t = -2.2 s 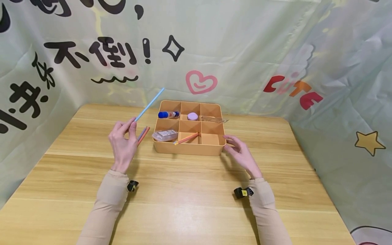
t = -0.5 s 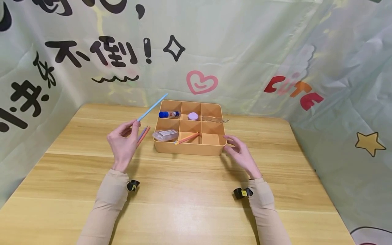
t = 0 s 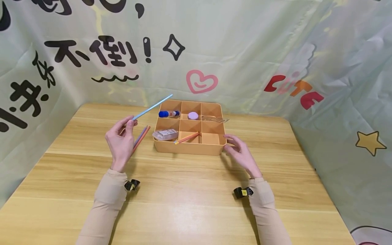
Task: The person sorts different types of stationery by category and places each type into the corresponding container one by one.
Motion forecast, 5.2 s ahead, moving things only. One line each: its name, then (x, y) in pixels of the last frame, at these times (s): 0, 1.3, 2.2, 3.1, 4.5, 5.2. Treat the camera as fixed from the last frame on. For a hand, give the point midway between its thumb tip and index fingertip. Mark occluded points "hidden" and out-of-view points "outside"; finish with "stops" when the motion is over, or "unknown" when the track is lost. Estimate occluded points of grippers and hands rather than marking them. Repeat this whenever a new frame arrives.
light blue pencil: (151, 108) (172, 126) (185, 136) stops
left hand: (135, 118) (163, 131) (174, 138) (140, 129) (147, 147) (147, 149)

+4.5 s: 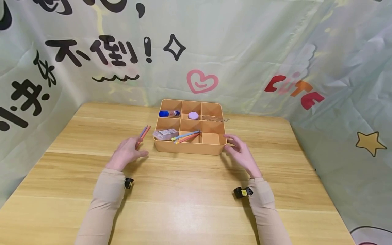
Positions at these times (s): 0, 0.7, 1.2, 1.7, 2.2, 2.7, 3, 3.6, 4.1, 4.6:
red pencil: (142, 137) (142, 137) (142, 137) (142, 137) (141, 141) (141, 141) (141, 140) (144, 131) (145, 126) (154, 124)
left hand: (147, 147) (147, 149) (140, 153) (139, 154) (140, 154) (139, 152) (137, 151) (138, 145) (139, 139) (145, 136)

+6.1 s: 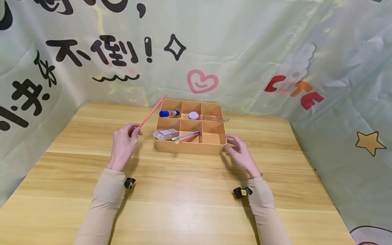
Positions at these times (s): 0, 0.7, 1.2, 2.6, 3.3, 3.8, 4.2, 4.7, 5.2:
red pencil: (151, 113) (159, 121) (172, 128) (187, 137) stops
left hand: (141, 127) (150, 125) (164, 130) (158, 125) (135, 143) (133, 149) (134, 151) (133, 154) (134, 148)

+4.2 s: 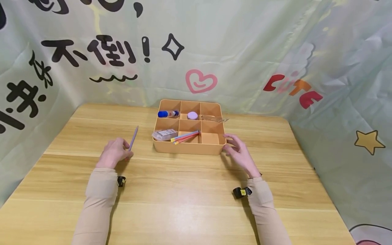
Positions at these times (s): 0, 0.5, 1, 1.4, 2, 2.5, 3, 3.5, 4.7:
purple pencil: (133, 140) (136, 139) (137, 137) (137, 137) (141, 136) stops
left hand: (133, 152) (131, 155) (132, 149) (134, 145) (137, 143) (136, 141) (134, 139) (135, 137) (138, 137)

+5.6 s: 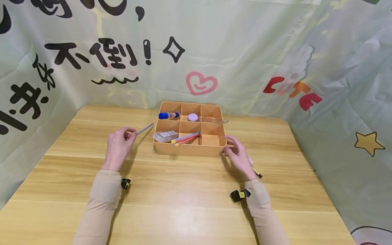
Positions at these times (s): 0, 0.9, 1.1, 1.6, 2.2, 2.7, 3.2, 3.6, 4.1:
purple pencil: (142, 131) (143, 129) (143, 127) (144, 122) (140, 119) (143, 114) (152, 115) (161, 119) (167, 122)
left hand: (138, 132) (136, 129) (135, 127) (133, 125) (131, 122) (133, 120) (141, 121) (151, 124) (156, 128)

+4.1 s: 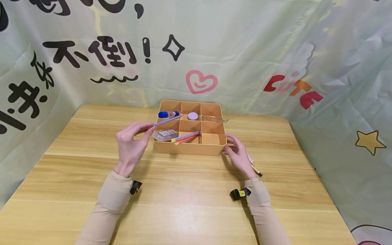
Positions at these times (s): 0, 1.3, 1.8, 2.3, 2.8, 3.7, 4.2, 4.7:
purple pencil: (167, 121) (168, 120) (169, 121) (170, 124) (173, 125) (173, 124) (174, 127) (180, 130)
left hand: (156, 127) (156, 126) (157, 128) (160, 129) (162, 130) (163, 129) (165, 131) (171, 134)

